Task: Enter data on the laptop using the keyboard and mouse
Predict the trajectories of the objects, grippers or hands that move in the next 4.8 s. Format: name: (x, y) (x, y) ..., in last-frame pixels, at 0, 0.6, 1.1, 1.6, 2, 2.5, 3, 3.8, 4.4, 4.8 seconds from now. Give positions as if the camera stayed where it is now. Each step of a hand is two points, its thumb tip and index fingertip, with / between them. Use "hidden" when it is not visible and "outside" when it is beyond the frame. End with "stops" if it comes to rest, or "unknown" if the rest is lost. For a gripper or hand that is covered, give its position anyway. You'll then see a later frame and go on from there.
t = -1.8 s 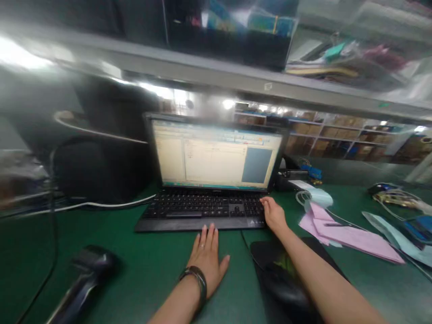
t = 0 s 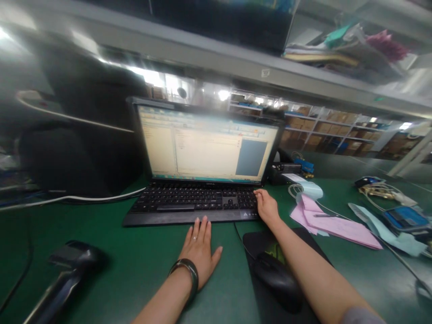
right hand: (256, 195)/(256, 192) (253, 196)/(253, 193) (250, 196)/(250, 193) (273, 285)/(267, 257) (275, 289)/(266, 268) (275, 288)/(267, 268) (277, 288)/(268, 268) (275, 287)/(265, 270) stops

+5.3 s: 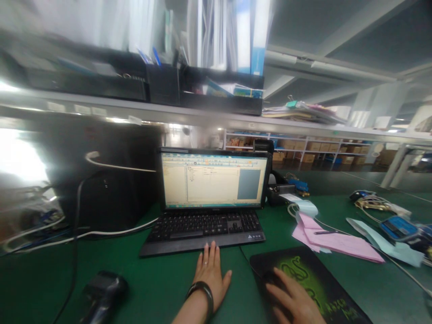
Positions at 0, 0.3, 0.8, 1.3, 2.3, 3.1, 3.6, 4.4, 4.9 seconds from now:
black wired computer mouse: (278, 293) (279, 289) (274, 270) stops
right hand: (283, 306)/(271, 287) (279, 284)/(273, 259) (237, 219)/(236, 215) (224, 224)/(222, 215) (258, 212)/(253, 214) (260, 219)/(260, 217) stops

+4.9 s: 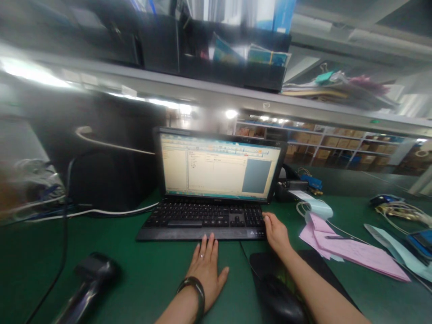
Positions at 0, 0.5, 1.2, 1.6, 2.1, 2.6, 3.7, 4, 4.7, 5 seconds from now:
black wired computer mouse: (281, 299) (281, 299) (281, 299) (282, 317) (283, 308) (281, 305) (279, 302) (278, 300) stops
right hand: (265, 218)/(264, 214) (256, 216)/(256, 212) (263, 229)/(258, 228) (281, 318)/(279, 288) (288, 314)/(276, 292) (286, 312)/(274, 291) (286, 312)/(272, 294) (280, 313)/(271, 293) (276, 312)/(269, 293) (275, 313)/(272, 284)

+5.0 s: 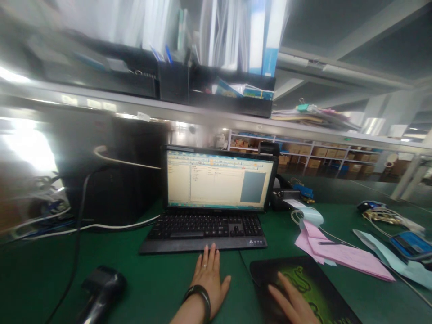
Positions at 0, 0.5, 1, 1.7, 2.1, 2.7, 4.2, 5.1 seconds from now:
right hand: (276, 319)/(272, 289) (232, 227)/(229, 222) (221, 225)/(222, 218) (269, 227)/(264, 225) (263, 231)/(259, 227) (249, 229)/(251, 226) (287, 318)/(274, 299) (286, 317)/(272, 299)

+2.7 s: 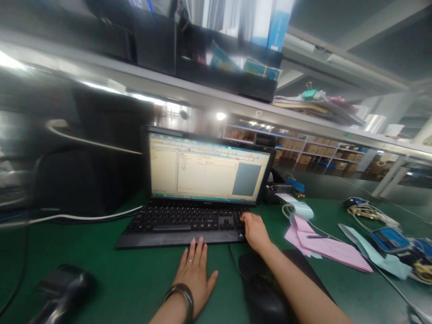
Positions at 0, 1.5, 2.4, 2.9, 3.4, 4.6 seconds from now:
right hand: (240, 223)/(241, 219) (272, 312)/(261, 294) (272, 311)/(259, 294) (271, 311)/(260, 296) (271, 311)/(258, 294) (262, 313)/(256, 294)

